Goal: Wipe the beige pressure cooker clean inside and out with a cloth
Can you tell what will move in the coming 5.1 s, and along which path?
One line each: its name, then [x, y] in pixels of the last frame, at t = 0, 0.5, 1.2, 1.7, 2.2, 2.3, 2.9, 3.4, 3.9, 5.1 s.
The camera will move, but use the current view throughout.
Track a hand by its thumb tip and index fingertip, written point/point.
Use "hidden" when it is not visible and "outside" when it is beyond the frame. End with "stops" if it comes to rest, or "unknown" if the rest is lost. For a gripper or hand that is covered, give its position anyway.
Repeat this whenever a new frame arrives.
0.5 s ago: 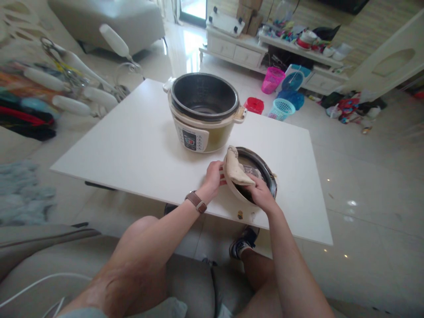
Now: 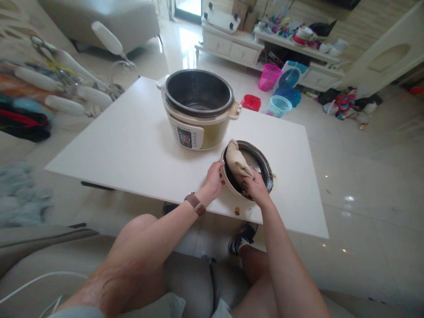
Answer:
beige patterned cloth: [238, 165] [240, 171] [241, 164] [239, 170] [263, 163] [250, 166] [264, 164] [234, 171] [246, 168] [240, 161]
left hand: [224, 163]/[225, 165] [225, 160]/[228, 162] [224, 161]/[227, 163] [226, 164]/[226, 168] [225, 159]/[227, 164] [225, 158]/[227, 163] [224, 154]/[226, 161] [223, 156]/[228, 160] [231, 172]/[230, 168] [227, 161]/[231, 166]
right hand: [241, 176]/[236, 167] [245, 179]/[241, 172] [247, 172]/[243, 165] [243, 179]/[236, 174] [265, 170]/[264, 168] [254, 174]/[252, 171] [270, 170]/[268, 167] [236, 187]/[232, 176] [249, 170]/[246, 165] [243, 175]/[238, 167]

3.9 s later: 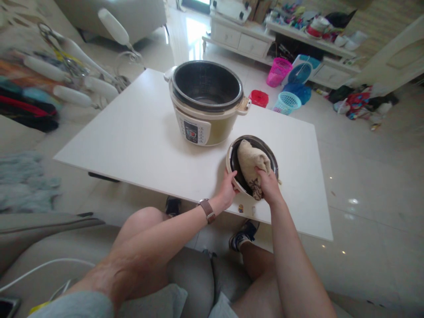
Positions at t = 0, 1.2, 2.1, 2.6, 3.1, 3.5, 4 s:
beige patterned cloth: [252, 165] [246, 158] [253, 165] [257, 167] [254, 159] [257, 171] [264, 155]
left hand: [237, 170]/[236, 165] [233, 158]/[237, 163] [243, 162]/[238, 155] [238, 158]/[235, 155] [238, 157]/[235, 154] [237, 156]/[235, 154] [239, 162]/[232, 158]
right hand: [255, 168]/[252, 163] [248, 173]/[244, 164] [258, 174]/[254, 165] [264, 169]/[260, 165] [258, 174]/[254, 166] [265, 172]/[261, 167] [262, 171]/[262, 160]

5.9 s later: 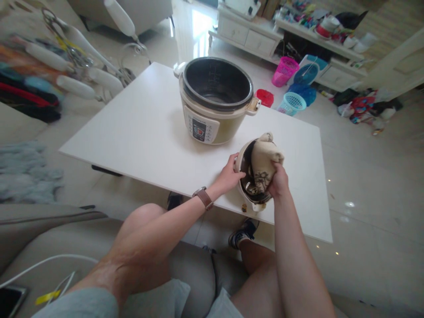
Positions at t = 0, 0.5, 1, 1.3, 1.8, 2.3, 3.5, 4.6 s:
beige patterned cloth: [264, 162] [307, 175] [272, 169] [266, 188] [255, 188] [284, 179] [288, 165] [277, 170]
left hand: [245, 175]/[241, 154] [245, 174]/[241, 155] [244, 163]/[241, 155] stops
right hand: [271, 161]/[265, 156] [331, 177]/[319, 161] [270, 182]/[269, 176] [265, 187]/[261, 184] [253, 188]/[251, 182] [296, 173]/[294, 167] [284, 169]/[291, 159] [285, 170]/[286, 162]

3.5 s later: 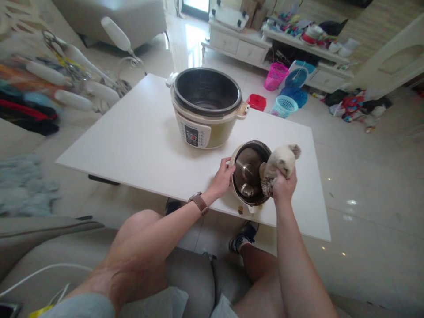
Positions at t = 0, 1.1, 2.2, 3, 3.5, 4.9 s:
beige patterned cloth: [280, 165] [271, 170] [251, 166] [249, 172] [270, 169] [250, 172]
right hand: [277, 169]/[282, 159] [278, 170]/[279, 162] [250, 173]/[248, 166] [250, 175]/[248, 167] [280, 170]/[279, 161] [252, 171]/[251, 166]

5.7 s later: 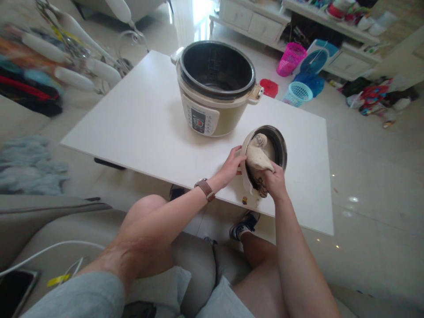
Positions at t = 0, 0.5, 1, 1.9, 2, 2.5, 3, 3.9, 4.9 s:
round pressure cooker lid: [264, 160] [275, 163] [271, 161] [275, 163] [275, 163] [281, 162] [269, 158] [257, 159] [283, 159]
left hand: [246, 157]/[244, 148] [245, 156]/[243, 155] [247, 159]/[246, 148] [249, 157]/[246, 148] [249, 157]/[246, 148] [247, 161]/[244, 158] [246, 172]/[242, 148] [249, 172]/[245, 148] [246, 169]/[243, 146]
right hand: [261, 168]/[258, 162] [266, 163]/[264, 157] [257, 162]/[256, 158] [264, 177]/[255, 173] [264, 177]/[256, 173] [265, 163]/[261, 158] [259, 162]/[256, 156] [267, 172]/[263, 168] [260, 167]/[255, 163]

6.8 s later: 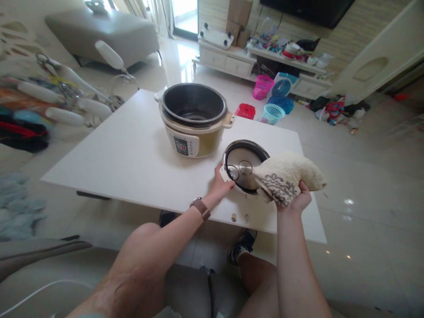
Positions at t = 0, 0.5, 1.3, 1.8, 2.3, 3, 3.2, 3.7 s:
beige patterned cloth: [286, 178] [295, 180] [284, 171] [256, 179] stops
round pressure cooker lid: [246, 167] [265, 163] [269, 162] stops
beige pressure cooker body: [194, 119] [194, 119] [194, 119] [194, 119] [194, 119] [194, 123] [194, 122] [186, 127]
left hand: [236, 184]/[224, 165] [254, 184]/[240, 169] [252, 194]/[249, 182] [221, 175]/[221, 172] [188, 159]/[192, 168] [165, 149]/[169, 150] [163, 149]/[167, 148] [160, 145]/[161, 140]
right hand: [299, 181]/[296, 172] [306, 186]/[302, 176] [296, 176]/[292, 169] [291, 178]/[306, 178] [243, 180]/[244, 179] [233, 120]/[231, 124] [232, 123]/[230, 126] [225, 140]/[223, 142]

